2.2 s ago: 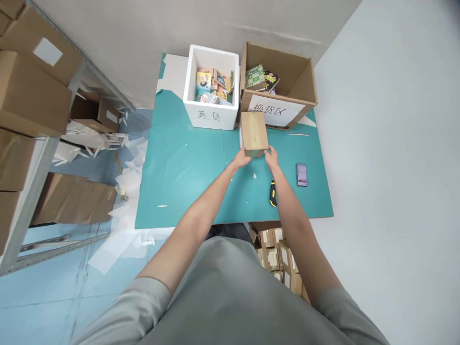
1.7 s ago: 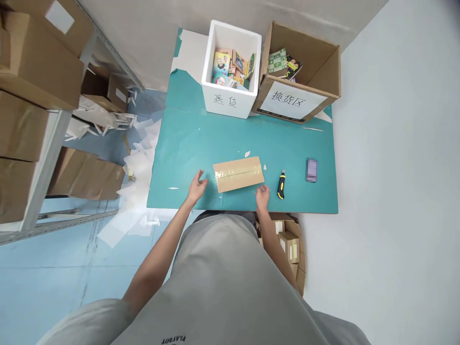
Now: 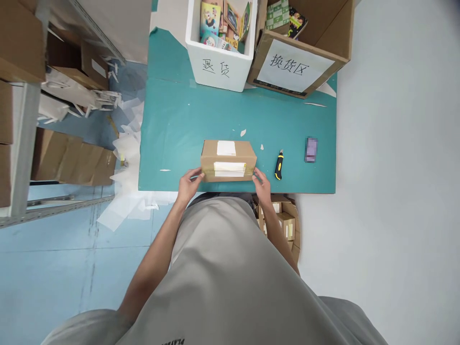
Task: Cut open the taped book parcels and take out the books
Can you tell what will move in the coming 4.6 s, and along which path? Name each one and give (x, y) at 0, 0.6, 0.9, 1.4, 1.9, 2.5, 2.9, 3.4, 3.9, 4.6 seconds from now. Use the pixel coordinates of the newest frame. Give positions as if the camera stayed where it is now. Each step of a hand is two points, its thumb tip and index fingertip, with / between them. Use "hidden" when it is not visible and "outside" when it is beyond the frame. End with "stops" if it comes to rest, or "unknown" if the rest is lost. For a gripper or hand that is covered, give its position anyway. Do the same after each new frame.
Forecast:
small taped cardboard parcel: (229, 161) (230, 173) (230, 173) (229, 162) (227, 162) (228, 161) (228, 159) (242, 159) (233, 158) (202, 162)
left hand: (204, 174)/(203, 169) (202, 178)/(204, 172) (207, 187)/(209, 180) (209, 172)/(206, 169) (205, 179)/(205, 178) (201, 160)/(201, 160) (208, 161)/(208, 157) (251, 186)/(255, 172) (224, 174)/(220, 162) (175, 166)/(177, 162)
right hand: (253, 176)/(253, 168) (259, 180)/(256, 176) (248, 186)/(247, 180) (250, 175)/(252, 168) (248, 183)/(247, 178) (253, 168)/(251, 164) (253, 168)/(251, 164) (270, 167)/(268, 167) (258, 167)/(258, 165) (179, 186)/(180, 174)

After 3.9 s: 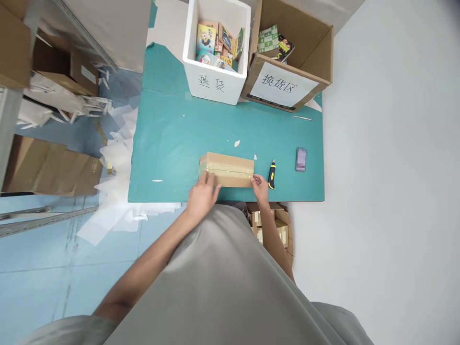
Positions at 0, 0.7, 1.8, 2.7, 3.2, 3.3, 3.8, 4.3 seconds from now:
small taped cardboard parcel: (227, 170) (197, 173) (221, 172) (226, 164) (223, 175) (223, 177) (224, 176) (224, 174)
black and yellow utility knife: (272, 175) (272, 175) (272, 175) (272, 175) (272, 175) (272, 175) (270, 175) (263, 165)
left hand: (218, 186)/(215, 174) (169, 178)/(170, 174) (198, 189)/(196, 188) (203, 148)/(200, 153) (203, 171)/(198, 172) stops
right hand: (252, 178)/(251, 176) (173, 200)/(174, 187) (243, 191)/(244, 192) (250, 154)/(248, 158) (248, 175)/(247, 178) (249, 177)/(249, 180) (267, 174)/(271, 171) (262, 176)/(266, 173)

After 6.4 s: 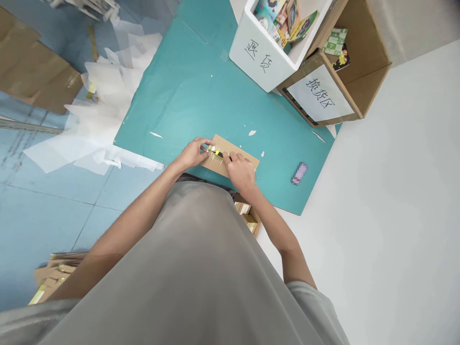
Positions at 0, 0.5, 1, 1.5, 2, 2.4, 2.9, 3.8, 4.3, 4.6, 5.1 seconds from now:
small taped cardboard parcel: (229, 158) (232, 160) (233, 163) (234, 164) (226, 160) (219, 155) (243, 167) (244, 168) stops
black and yellow utility knife: (219, 153) (256, 173) (264, 181) (267, 183) (271, 184) (251, 180) (271, 176) (238, 180) (233, 176) (232, 183) (233, 183)
left hand: (210, 154)/(214, 145) (210, 155)/(216, 147) (210, 155)/(216, 147) (210, 155)/(216, 148) (201, 149)/(206, 141) (188, 143)/(188, 133) (224, 163)/(226, 150) (236, 156)/(231, 151) (235, 156)/(231, 150) (234, 158)/(230, 153) (232, 159)/(229, 154)
right hand: (230, 162)/(225, 153) (262, 179)/(258, 175) (270, 185)/(266, 183) (268, 186)/(265, 181) (267, 185)/(265, 181) (249, 175)/(246, 175) (262, 176)/(264, 174) (235, 184)/(237, 172) (230, 184)/(234, 171) (232, 198)/(233, 180) (232, 197)/(231, 180)

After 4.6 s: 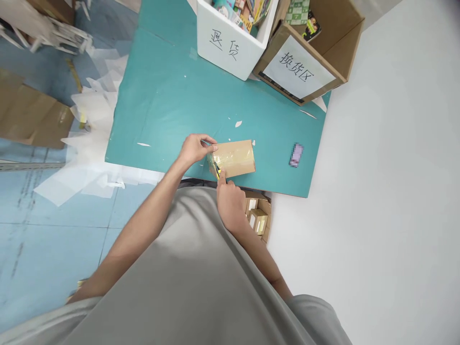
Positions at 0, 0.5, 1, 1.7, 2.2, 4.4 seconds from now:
small taped cardboard parcel: (233, 159) (234, 160) (236, 159) (238, 159) (237, 159) (245, 164)
black and yellow utility knife: (217, 170) (216, 170) (240, 179) (259, 164) (258, 159) (272, 167)
left hand: (220, 149)/(216, 145) (218, 149)/(216, 147) (217, 149)/(215, 147) (236, 157)/(223, 141) (235, 156)/(223, 142) (223, 156)/(222, 151)
right hand: (225, 188)/(224, 170) (225, 186)/(222, 171) (243, 188)/(243, 173) (261, 169)/(261, 156) (261, 169)/(261, 155) (271, 169)/(270, 169)

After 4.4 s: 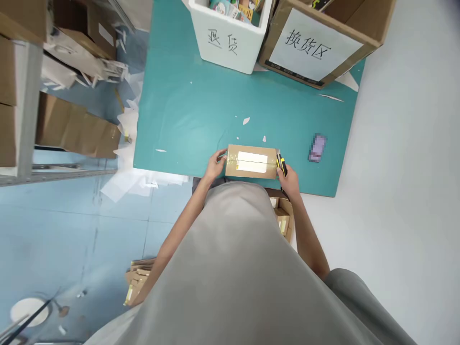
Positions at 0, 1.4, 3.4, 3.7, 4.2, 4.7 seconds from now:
small taped cardboard parcel: (252, 162) (250, 162) (244, 150) (244, 150) (244, 145) (247, 144)
black and yellow utility knife: (282, 164) (256, 161) hidden (230, 161) (247, 178) (276, 154)
left hand: (227, 155)/(227, 150) (231, 166)/(230, 154) (225, 145)/(221, 143) (225, 145)/(220, 143) (223, 142)/(220, 141) (236, 143)/(230, 132)
right hand: (281, 166)/(281, 166) (262, 162)/(254, 157) unknown

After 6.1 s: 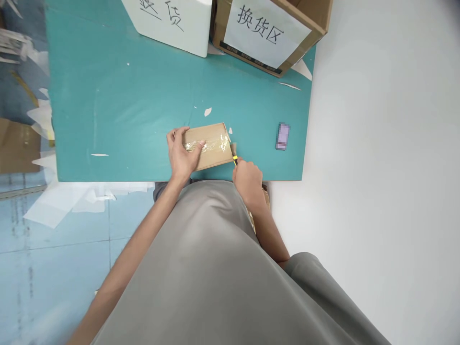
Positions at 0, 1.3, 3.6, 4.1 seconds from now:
small taped cardboard parcel: (208, 147) (208, 149) (183, 159) (185, 159)
black and yellow utility knife: (235, 160) (254, 148) (225, 143) (225, 143)
left hand: (205, 143)/(191, 129) (202, 146)/(188, 130) (156, 171)/(156, 176) (170, 181)/(152, 161)
right hand: (238, 165)/(238, 159) (250, 152)/(254, 143) (201, 158)/(202, 142) (203, 129)/(206, 121)

